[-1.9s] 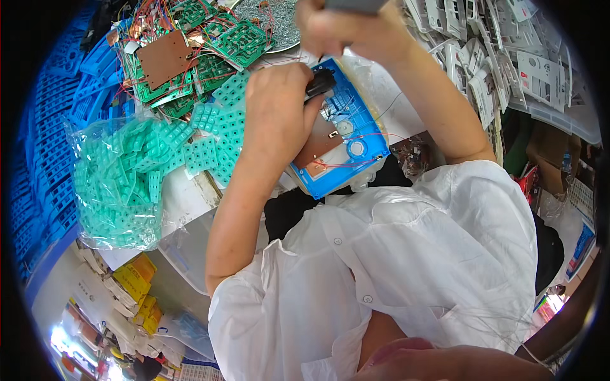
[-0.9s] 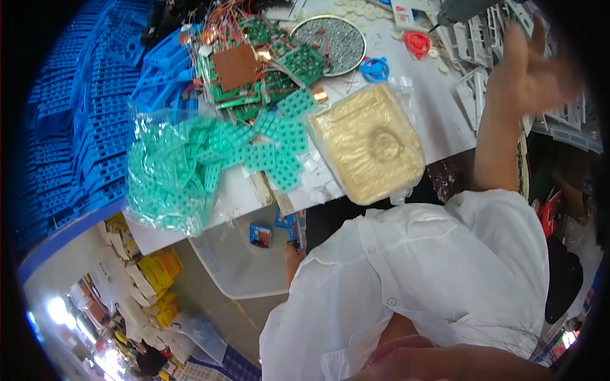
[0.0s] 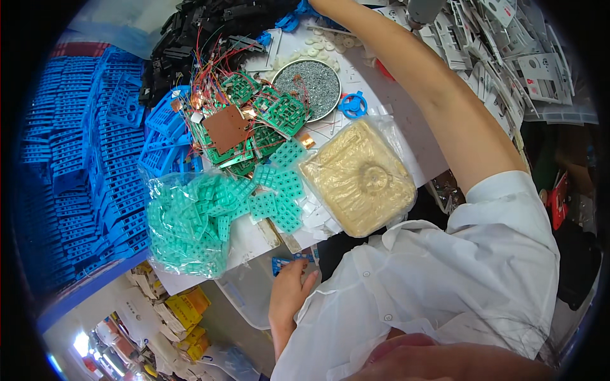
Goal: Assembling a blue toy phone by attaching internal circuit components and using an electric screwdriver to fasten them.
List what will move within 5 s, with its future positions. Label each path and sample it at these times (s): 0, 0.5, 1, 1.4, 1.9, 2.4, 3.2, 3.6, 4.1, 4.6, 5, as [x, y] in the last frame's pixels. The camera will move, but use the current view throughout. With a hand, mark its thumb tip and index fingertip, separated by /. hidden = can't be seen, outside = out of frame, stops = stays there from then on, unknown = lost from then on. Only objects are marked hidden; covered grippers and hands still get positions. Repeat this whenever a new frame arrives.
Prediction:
blue plastic wheel knob: hidden hidden [295, 62] [366, 169] [372, 190] [370, 176] [373, 178] stops
left hand: [316, 275]/[307, 265] [339, 256]/[334, 234] [326, 205]/[314, 185] [355, 183]/[351, 167] [355, 192]/[362, 180] [363, 206]/[367, 186] [368, 217]/[371, 194] [370, 214]/[373, 192] [249, 183]/[239, 174] [154, 135]/[147, 141] [162, 137]/[154, 142]
right hand: outside [313, 9]/[313, 9] [316, 64]/[301, 46] [385, 181]/[369, 150] [387, 186]/[379, 177] [376, 174]/[376, 168] [396, 103]/[389, 94] [407, 71]/[403, 66] [403, 101]/[395, 94] [440, 116]/[433, 106] [438, 121]/[433, 113]

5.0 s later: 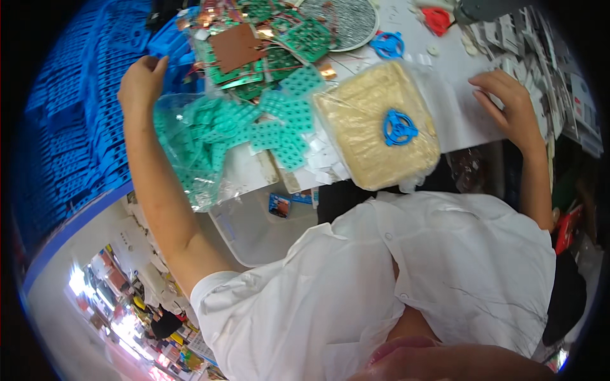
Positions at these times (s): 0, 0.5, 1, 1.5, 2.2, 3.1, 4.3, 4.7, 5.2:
blue plastic housing frame: hidden [159, 42] [127, 56] [322, 102] [336, 115] [349, 123] [355, 127] [356, 134] [353, 133]
white printed faceplate: hidden hidden [506, 19] [578, 107] [352, 119] [352, 145] [353, 151] stops
left hand: [165, 58]/[156, 64] [150, 45]/[144, 58] [123, 106]/[106, 97] [297, 146]/[295, 123] [320, 153]/[313, 120] [327, 187]/[311, 143] [334, 187]/[321, 148] [339, 194]/[331, 156] [330, 187]/[323, 164]
right hand: [482, 93]/[478, 82] [479, 86]/[475, 72] [499, 26]/[507, 21] unknown

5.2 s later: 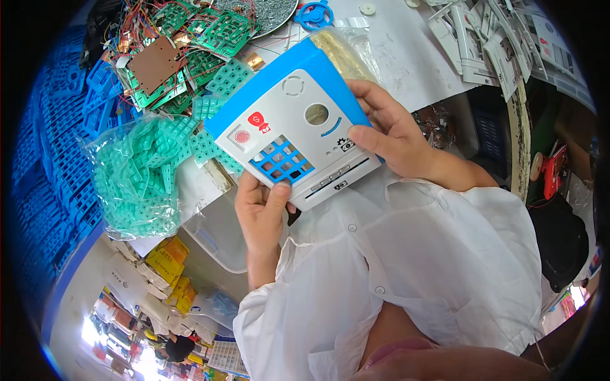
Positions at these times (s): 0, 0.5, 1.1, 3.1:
blue plastic housing frame: [291, 118] [280, 107] [294, 93] [318, 98]
white printed faceplate: [297, 138] [296, 137] [295, 100] [318, 102]
small white plastic disc: [368, 9] [368, 9] hidden [363, 147]
left hand: [282, 180]/[272, 157] [231, 170]/[223, 142] [260, 127]/[207, 92] [364, 159]/[363, 168]
right hand: [350, 134]/[331, 89] [354, 127]/[337, 89] [378, 82]/[356, 5] [377, 157]/[359, 139]

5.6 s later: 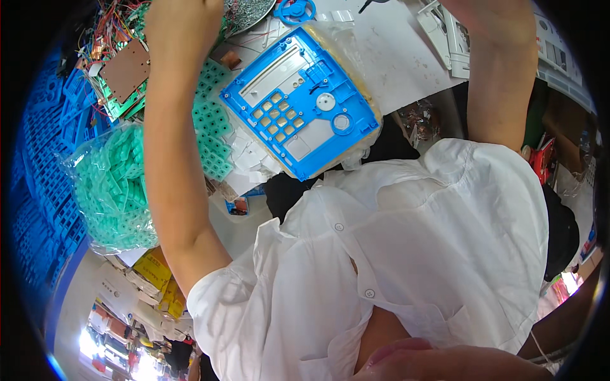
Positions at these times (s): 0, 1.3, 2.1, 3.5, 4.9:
grey electric screwdriver: hidden [449, 55] hidden outside outside
brown circuit board with wires: [127, 70] [127, 70] [127, 70] [37, 132] [85, 96]
brown circuit board with wires: hidden hidden hidden [84, 59] [164, 69]
left hand: outside [333, 127]/[323, 112] [269, 131]/[258, 112] [33, 166]/[36, 156] [184, 68]/[163, 69]

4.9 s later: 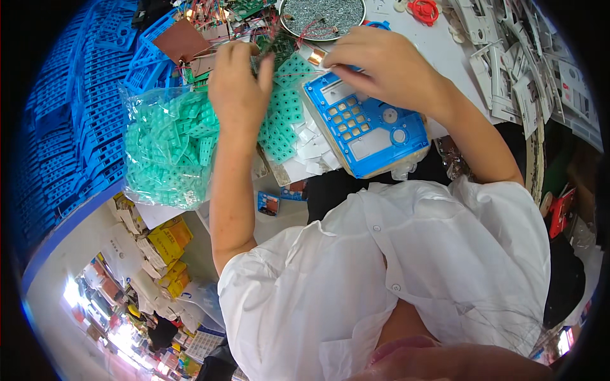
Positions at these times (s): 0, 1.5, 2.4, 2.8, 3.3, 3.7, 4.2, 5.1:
green rubber keypad: hidden [376, 161] [351, 120] [355, 118] [354, 118] stops
brown circuit board with wires: [181, 41] [181, 41] [181, 41] [181, 41] [181, 41] [173, 45] [172, 56] [172, 56]
brown circuit board with wires: [261, 50] [256, 39] [256, 39] [256, 39] [256, 39] [256, 39] [266, 27] outside
left hand: [271, 56]/[252, 51] [369, 178]/[364, 150] [347, 159]/[348, 142] [343, 158]/[347, 142] [335, 156]/[338, 139] [170, 45]/[154, 45] [233, 40]/[230, 34] [301, 111]/[295, 97]
right hand: [340, 69]/[330, 62] [394, 149]/[389, 137] [348, 112]/[334, 100] [375, 177]/[343, 126] [387, 185]/[346, 130] [383, 184]/[346, 131] [273, 21]/[260, 12] outside

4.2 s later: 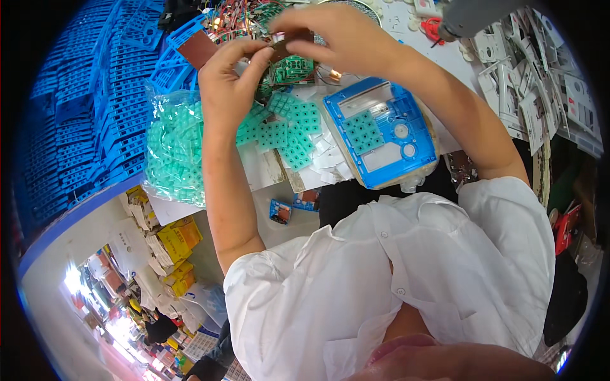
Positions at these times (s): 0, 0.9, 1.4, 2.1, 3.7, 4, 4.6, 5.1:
brown circuit board with wires: [291, 42] [352, 12] [329, 140] [290, 143] [313, 150] [345, 173] [377, 183] [396, 196]
left hand: [259, 52]/[257, 45] [319, 122]/[315, 109] [324, 151]/[314, 113] [284, 154]/[279, 129] [303, 156]/[301, 131] [334, 176]/[339, 154] [366, 189]/[371, 171] [385, 202]/[387, 186]
right hand: [297, 37]/[286, 28] [387, 18]/[370, 5] [367, 125]/[350, 112] [394, 136]/[400, 132] [384, 187]/[385, 177] [444, 224]/[423, 202] [409, 182]/[408, 178] [433, 206]/[425, 165]

